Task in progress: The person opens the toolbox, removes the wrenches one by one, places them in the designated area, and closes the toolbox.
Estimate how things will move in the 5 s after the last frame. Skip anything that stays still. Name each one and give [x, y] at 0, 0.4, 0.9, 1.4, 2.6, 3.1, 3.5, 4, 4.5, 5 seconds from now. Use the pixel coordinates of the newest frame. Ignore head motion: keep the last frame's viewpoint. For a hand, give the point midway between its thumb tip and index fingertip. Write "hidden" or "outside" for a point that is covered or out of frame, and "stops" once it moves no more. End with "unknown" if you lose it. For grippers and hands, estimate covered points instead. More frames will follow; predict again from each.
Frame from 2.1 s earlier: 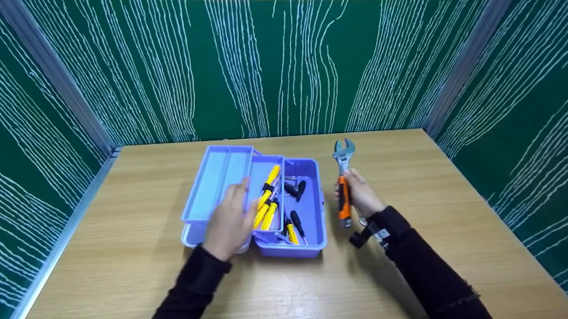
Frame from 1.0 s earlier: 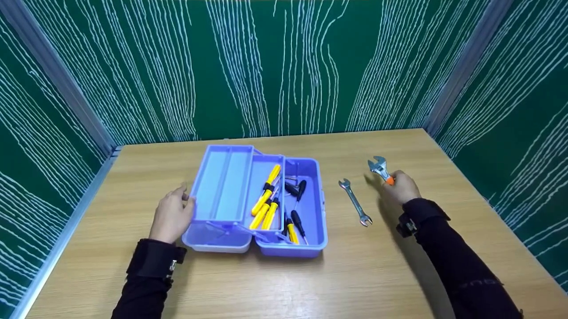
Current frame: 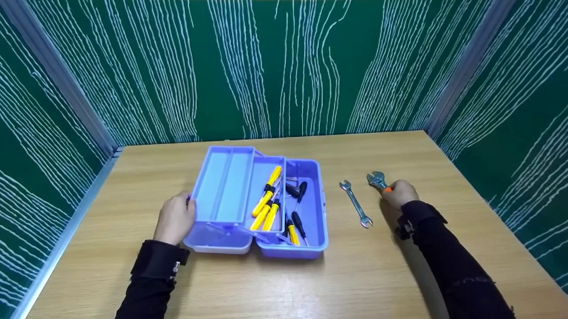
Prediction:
left hand: [205, 195] [205, 195] [205, 195] [205, 195] [192, 193] [194, 215] [202, 221] [207, 224] [202, 221] [205, 207]
right hand: [398, 193] [398, 196] [398, 201] [389, 179] [328, 195] stops

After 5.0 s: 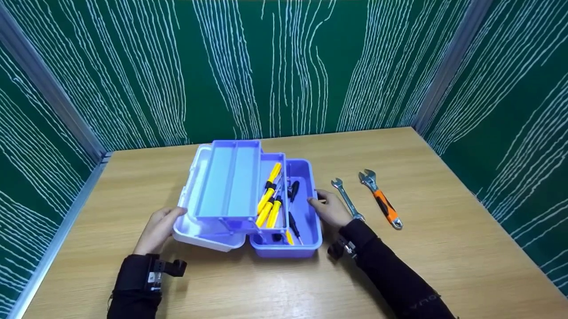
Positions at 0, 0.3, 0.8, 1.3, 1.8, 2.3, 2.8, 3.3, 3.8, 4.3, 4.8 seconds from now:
purple toolbox with white lid: [254, 200] [256, 199] [267, 196] [278, 195] [281, 196] [285, 201] stops
left hand: [197, 209] [199, 196] [231, 180] [264, 180] [310, 195] [330, 212] stops
right hand: [320, 194] [320, 194] [320, 192] [321, 192] [325, 190] [326, 191] [326, 192] [322, 200] [334, 201] [339, 190] [332, 186]

